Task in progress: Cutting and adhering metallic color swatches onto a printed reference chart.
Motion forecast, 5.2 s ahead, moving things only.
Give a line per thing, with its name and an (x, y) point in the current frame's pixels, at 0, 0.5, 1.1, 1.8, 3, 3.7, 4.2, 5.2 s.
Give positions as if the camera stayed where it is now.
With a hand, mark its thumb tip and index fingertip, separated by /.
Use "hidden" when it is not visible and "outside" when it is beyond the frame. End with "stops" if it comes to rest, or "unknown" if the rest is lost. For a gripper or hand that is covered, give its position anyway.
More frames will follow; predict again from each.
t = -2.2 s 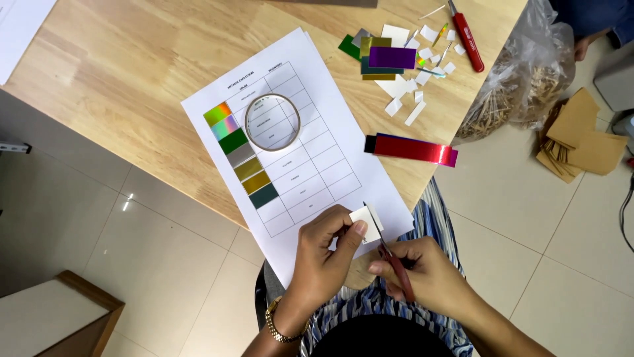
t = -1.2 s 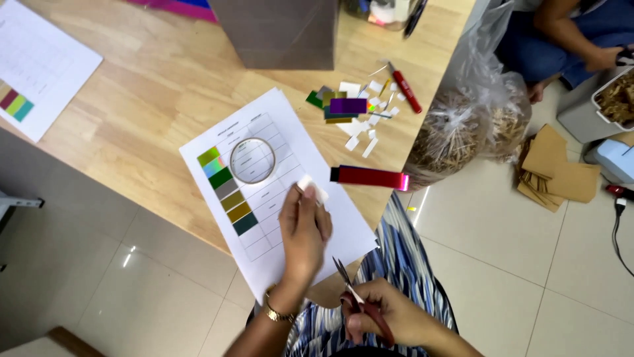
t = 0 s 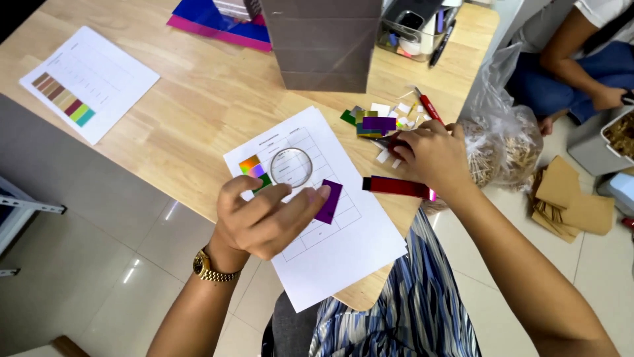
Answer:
purple metallic swatch with white back: (328, 201) (352, 247) (291, 229) (291, 236) (281, 272) (364, 248) stops
roll of double-sided tape: (291, 168) (291, 168) (291, 168) (291, 168) (291, 168) (291, 168) (295, 163) (395, 267)
left hand: (322, 184)/(321, 196) (341, 216)/(347, 234) (263, 257)/(257, 241) (277, 256)/(283, 246) (273, 277)/(273, 275) (366, 251)/(362, 233) (311, 184)/(296, 139) (400, 294)/(385, 232)
right hand: (398, 148)/(403, 139) (371, 243)/(362, 212) (295, 229)/(292, 226) (297, 231)/(292, 231) (305, 227)/(295, 219) (461, 248)/(452, 248) (495, 264)/(484, 269) (419, 154)/(418, 139)

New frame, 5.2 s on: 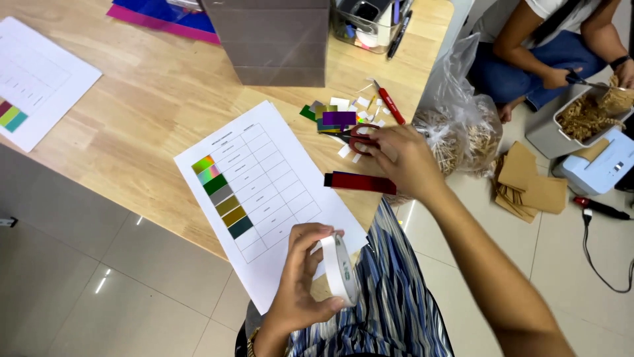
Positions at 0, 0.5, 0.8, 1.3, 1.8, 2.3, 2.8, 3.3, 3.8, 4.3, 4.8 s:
red-handled scissors: (357, 138) (370, 127) (389, 117) (412, 233) (406, 233) (387, 162) (362, 134) stops
purple metallic swatch with white back: (325, 246) (325, 246) (325, 246) (325, 246) (325, 246) (325, 246) (325, 246) (325, 246) (325, 246) (328, 249) (338, 244)
roll of double-sided tape: (340, 270) (307, 273) (323, 261) (335, 268) (336, 272) (313, 266) (314, 256) (305, 243) (288, 208) stops
small piece of white-backed tape: hidden hidden hidden hidden hidden (304, 238) (310, 228) (330, 236) (398, 213) (360, 256) (340, 247)
left hand: (342, 298)/(331, 235) (308, 298)/(297, 233) (328, 287)/(319, 223) (341, 305)/(341, 231) (338, 304)/(344, 239) (311, 297)/(307, 232) (321, 283)/(310, 221) (322, 263)/(277, 197) (298, 223)/(291, 167) (327, 285)/(323, 261) (335, 278)/(329, 253)
right hand: (372, 150)/(370, 135) (375, 138)/(368, 123) (393, 145)/(391, 122) (415, 271)/(434, 241) (408, 266)/(429, 240) (386, 176)/(385, 164) (328, 219)/(319, 205) (338, 228)/(341, 226) (404, 210)/(406, 211) (375, 272)/(366, 259) (344, 250)/(346, 247)

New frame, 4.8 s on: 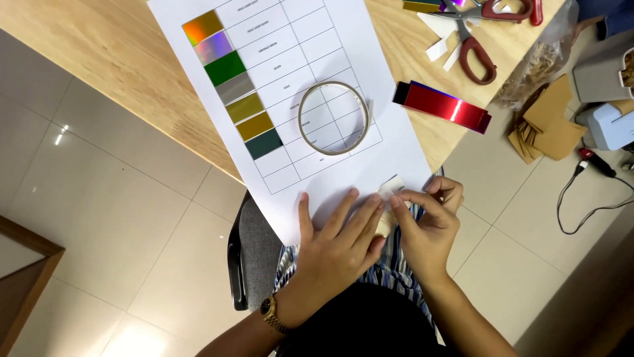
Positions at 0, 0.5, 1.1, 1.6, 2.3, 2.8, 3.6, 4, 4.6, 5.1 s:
purple metallic swatch with white back: (389, 188) (389, 188) (399, 187) (427, 182) (501, 272) (536, 257) (546, 248) (539, 247) (530, 243) (537, 245)
small piece of white-backed tape: (389, 191) (385, 192) (391, 190) (416, 213) (462, 256) (492, 239) (502, 233) (498, 233) (492, 228) (508, 229)
left hand: (383, 233)/(381, 201) (382, 231)/(380, 205) (382, 238)/(383, 204) (389, 241)/(394, 208) (444, 251)/(445, 243) (469, 248)/(467, 229) (489, 249)/(498, 224) (483, 250)/(498, 220) (479, 247)/(492, 206) (487, 247)/(492, 200)
right hand: (394, 196)/(397, 193) (386, 191)/(395, 190) (383, 187)/(417, 184) (419, 171)/(434, 182) (483, 255)/(486, 257) (500, 256)/(523, 247) (509, 244)/(509, 236) (499, 245)/(506, 238) (503, 243)/(497, 242) (505, 241)/(499, 243)

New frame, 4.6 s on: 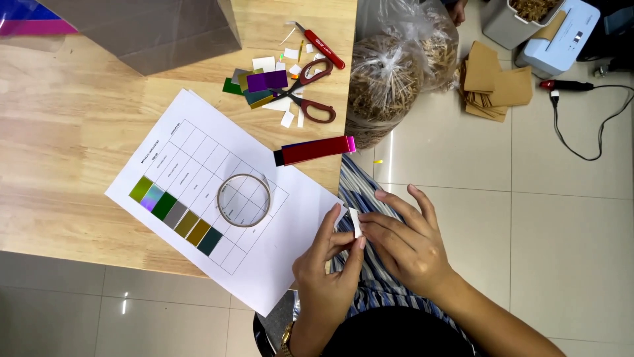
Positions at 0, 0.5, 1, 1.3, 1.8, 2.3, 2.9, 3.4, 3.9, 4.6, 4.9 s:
purple metallic swatch with white back: (355, 224) (361, 223) (287, 234) (268, 239) (268, 236) (286, 248) (289, 253) (333, 236) (345, 217) (228, 235) (200, 250)
roll of double-sided tape: (244, 200) (244, 200) (244, 200) (244, 200) (244, 200) (244, 200) (244, 200) (246, 204) (292, 233) (309, 241) (309, 241)
small piece of white-backed tape: (355, 222) (365, 217) (288, 126) (256, 72) hidden hidden hidden hidden hidden hidden hidden
left hand: (360, 239)/(338, 208) (357, 238)/(332, 205) (283, 251)/(278, 236) (265, 255)/(258, 241) (269, 248)/(263, 235) (275, 257)/(274, 249) (285, 266)/(275, 260) (264, 221)/(208, 195) (307, 261)/(264, 218) (214, 274)/(188, 260) (204, 265)/(191, 254)
right hand: (368, 229)/(366, 230) (371, 225)/(374, 228) (299, 119)/(302, 125) (273, 70)/(254, 68) (276, 230)/(270, 226) (294, 243)/(290, 243) (302, 253)/(296, 252) (345, 239)/(340, 235) (358, 221)/(352, 218) (243, 239)/(229, 233) (210, 248)/(199, 247)

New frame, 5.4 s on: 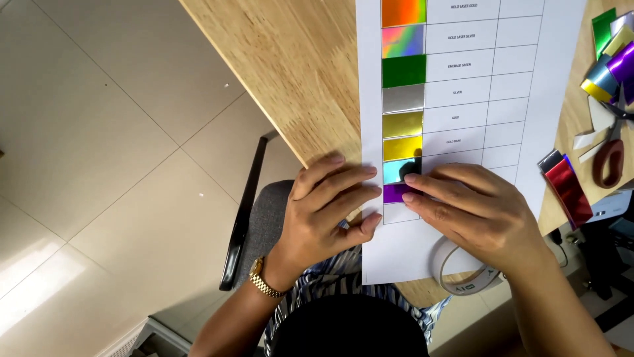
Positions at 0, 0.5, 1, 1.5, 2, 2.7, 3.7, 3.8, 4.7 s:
purple metallic swatch with white back: (397, 193) (400, 192) (402, 191) (406, 189) (408, 192) (426, 204) stops
red metallic strip with white back: (569, 191) (569, 191) (569, 191) (569, 191) (569, 191) (569, 191) (566, 186) (561, 183) (573, 243)
left hand: (379, 213)/(378, 192) (379, 210)/(383, 198) (380, 207)/(390, 198) (378, 206)/(389, 199) (378, 206)/(391, 197) (375, 217)/(392, 206) (432, 99)/(413, 20) (442, 103)/(425, 17) outside
right hand: (413, 197)/(409, 195) (416, 201)/(410, 195) (418, 196)/(407, 191) (421, 200)/(416, 185) (435, 204)/(421, 196) (471, 261)/(470, 236) (583, 215)/(594, 207) (579, 212)/(602, 202) (620, 293)/(594, 275)

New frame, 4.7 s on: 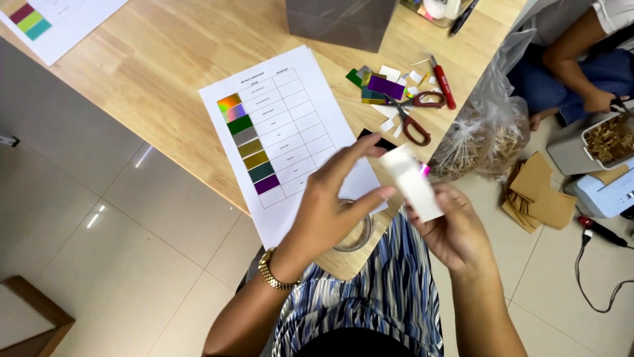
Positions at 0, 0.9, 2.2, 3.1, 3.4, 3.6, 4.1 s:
red-handled scissors: (406, 108) (427, 108) (392, 227) (393, 228) (390, 225) (389, 225) (385, 218)
red metallic strip with white back: (412, 183) hidden (392, 186) (393, 183) (391, 183) (392, 184) (386, 180)
left hand: (395, 195)/(380, 133) (312, 194)/(308, 174) (362, 201)/(358, 204) (364, 198)/(360, 204) (363, 198)/(358, 202) (363, 198)/(360, 204) (361, 196)/(358, 196)
right hand: (440, 196)/(425, 194) (427, 118)/(433, 104) (386, 238)/(384, 249) (383, 236)/(395, 252) (379, 235)/(394, 252) (380, 233)/(391, 250) (373, 224)/(382, 247)

